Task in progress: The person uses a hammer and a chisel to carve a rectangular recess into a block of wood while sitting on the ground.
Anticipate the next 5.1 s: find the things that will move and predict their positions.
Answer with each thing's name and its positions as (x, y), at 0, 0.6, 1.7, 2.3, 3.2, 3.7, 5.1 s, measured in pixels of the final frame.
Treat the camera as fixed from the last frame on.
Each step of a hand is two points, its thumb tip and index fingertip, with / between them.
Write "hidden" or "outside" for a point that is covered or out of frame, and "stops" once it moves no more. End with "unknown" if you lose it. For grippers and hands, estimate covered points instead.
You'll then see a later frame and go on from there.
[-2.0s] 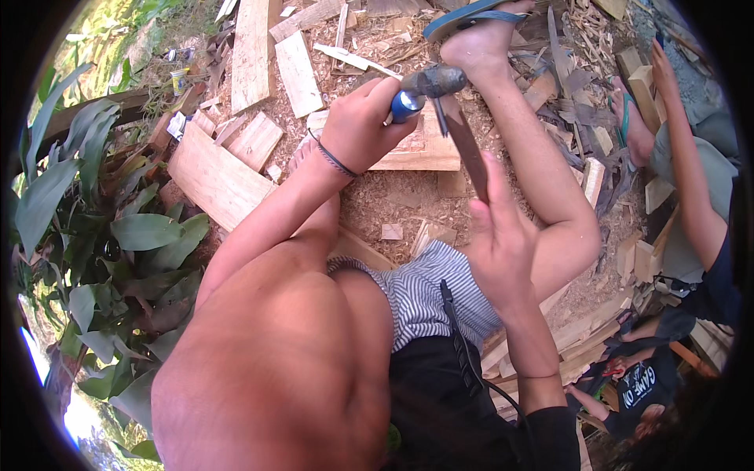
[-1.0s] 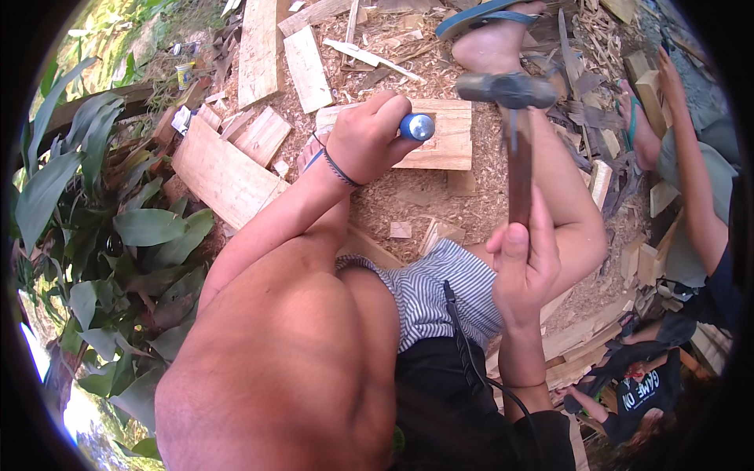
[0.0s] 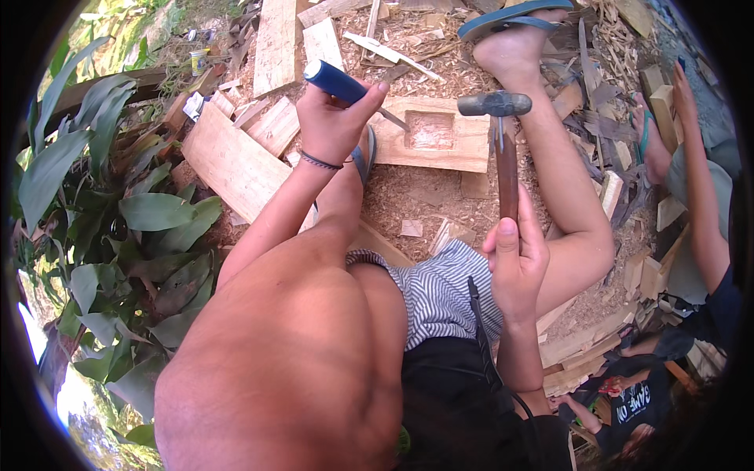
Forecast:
wooden-handled hammer: (505, 157) (594, 201) (578, 223) (551, 172) (516, 170) (469, 153) (589, 89)
blue-handled chisel: (357, 94) (419, 115) (436, 134) (344, 105) (378, 117) (399, 113) (422, 97)
left hand: (382, 85)/(369, 89) (434, 115)/(417, 104) (437, 138)/(426, 123) (365, 96)/(350, 101) (406, 118)/(383, 115) (423, 120)/(400, 114) (433, 121)/(434, 95)
right hand: (503, 218)/(509, 177) (495, 227)/(516, 178) (523, 273)/(546, 224) (529, 238)/(538, 193) (506, 238)/(514, 194) (497, 232)/(516, 182) (559, 177)/(573, 127)

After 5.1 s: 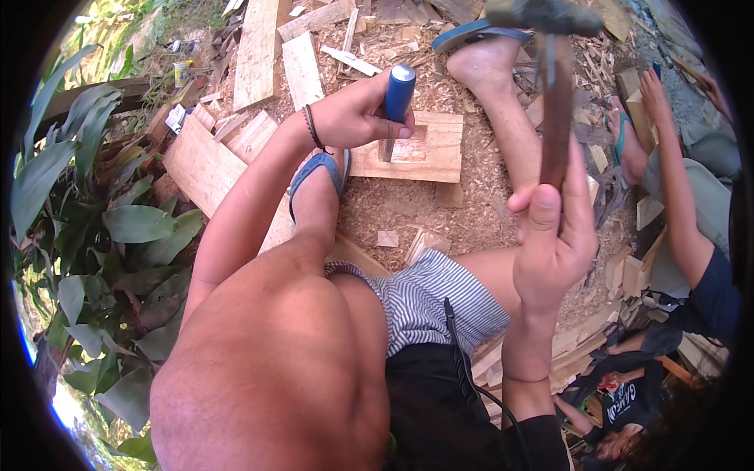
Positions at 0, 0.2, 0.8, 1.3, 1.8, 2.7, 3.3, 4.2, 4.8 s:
wooden-handled hammer: (557, 98) (456, 130) (457, 138) (523, 163) (521, 135) (545, 144) (497, 169) (455, 158) (497, 108)
blue-handled chisel: (396, 111) (394, 115) (390, 136) (343, 158) (385, 120) (370, 162) (366, 185) (349, 141) (381, 115)
left hand: (407, 134)/(408, 108) (404, 137)/(409, 118) (395, 159)/(401, 143) (360, 173)/(344, 149) (394, 150)/(393, 120) (389, 179)/(384, 158) (385, 195)/(381, 178) (367, 158)/(354, 107) (400, 147)/(396, 114)
right hand: (527, 185)/(543, 135) (494, 192)/(511, 140) (494, 203)/(500, 149) (522, 229)/(530, 190) (526, 207)/(533, 165) (534, 210)/(543, 172) (499, 217)/(502, 187) (463, 196)/(468, 170) (506, 176)/(510, 135)

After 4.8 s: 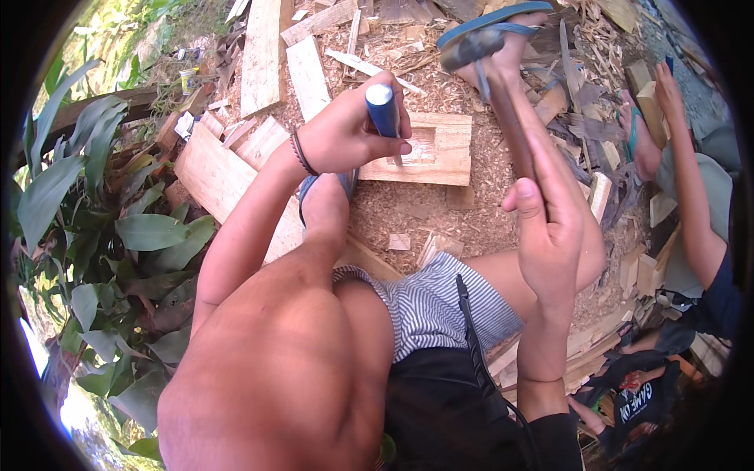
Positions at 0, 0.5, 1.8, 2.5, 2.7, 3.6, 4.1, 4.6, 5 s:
wooden-handled hammer: (504, 110) (571, 75) (508, 167) (488, 181) (453, 165) (456, 175) (490, 148) (482, 134) (402, 46)
blue-handled chisel: (386, 120) (404, 123) (362, 162) (408, 154) (412, 154) (353, 94) (294, 40) (311, 118) (289, 169)
wood block with rectangular recess: (401, 150) (401, 150) (401, 150) (401, 150) (401, 150) (401, 150) (401, 150) (394, 137) (371, 126)
left hand: (407, 152)/(402, 119) (413, 152)/(415, 120) (380, 179)/(364, 154) (415, 175)/(424, 144) (417, 180)/(426, 154) (353, 75)/(334, 62) (323, 20)/(322, 15) (330, 128)/(323, 124) (312, 153)/(316, 164)
right hand: (515, 180)/(518, 138) (568, 173)/(578, 117) (506, 223)/(514, 189) (517, 243)/(530, 190) (503, 250)/(514, 204) (464, 213)/(470, 191) (466, 164)/(464, 159) (451, 154)/(463, 143) (406, 76)/(416, 64)

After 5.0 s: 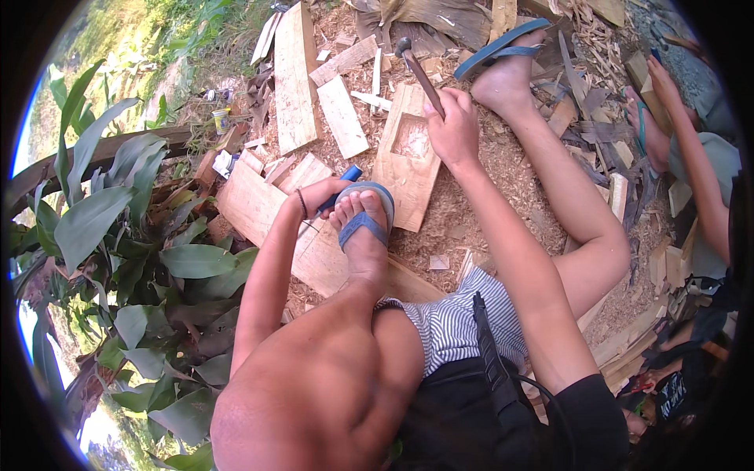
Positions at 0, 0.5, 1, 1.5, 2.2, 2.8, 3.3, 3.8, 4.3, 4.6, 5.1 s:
wooden-handled hammer: (423, 80) (407, 97) (488, 148) (483, 148) (546, 226) (533, 236) (529, 231) (569, 226) (521, 219) (557, 244) (553, 248)
blue-handled chisel: (331, 200) (333, 148) (388, 96) (363, 144) (467, 177) (472, 178) (471, 167) stops
left hand: (352, 185)/(355, 195) (357, 150)/(350, 143) (411, 100)/(393, 74) (386, 146)/(371, 130) (484, 199)/(488, 183) (487, 195)/(489, 181) (490, 184)/(491, 168) (492, 189)/(493, 175) (488, 188)/(489, 172) (487, 184)/(489, 169) (492, 180)/(491, 164)
right hand: (430, 107)/(437, 96) (429, 116)/(430, 100) (483, 181)/(484, 167) (481, 181)/(483, 162) (537, 258)/(539, 237) (524, 267)/(526, 253) (519, 262)/(518, 254) (551, 252)/(542, 245) (522, 253)/(520, 240) (531, 262)/(525, 254) (527, 270)/(525, 260)

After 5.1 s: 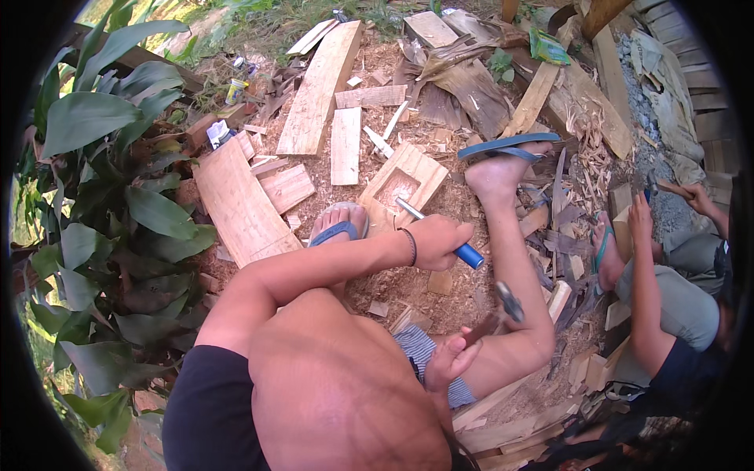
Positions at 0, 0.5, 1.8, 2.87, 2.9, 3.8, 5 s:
wooden-handled hammer: (488, 323) (498, 310) (536, 329) (473, 302) (472, 301) (427, 195) (473, 230)
blue-handled chisel: (441, 233) (425, 223) (427, 244) (438, 238) (431, 232) (362, 163) (327, 74)
left hand: (453, 249)/(457, 236) (450, 245)/(455, 230) (437, 267)/(442, 257) (450, 257)/(453, 248) (441, 257)/(444, 249) (380, 172)/(369, 172) unknown
right hand: (459, 334)/(459, 326) (473, 328)/(470, 320) (505, 340)/(501, 327) (449, 325)/(451, 317) (447, 326)/(449, 318) (415, 211)/(414, 212) (456, 246)/(454, 246)

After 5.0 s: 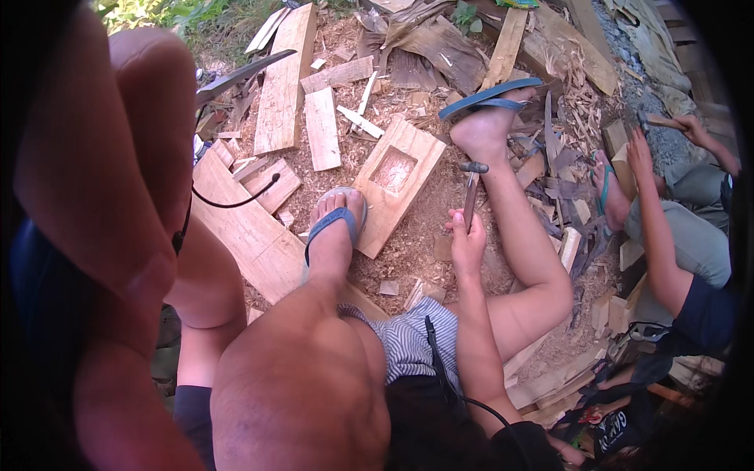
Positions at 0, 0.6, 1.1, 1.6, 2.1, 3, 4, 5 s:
blue-handled chisel: (206, 92) (271, 113) (231, 141) (230, 137) (298, 132) (356, 148) (363, 155) (373, 160)

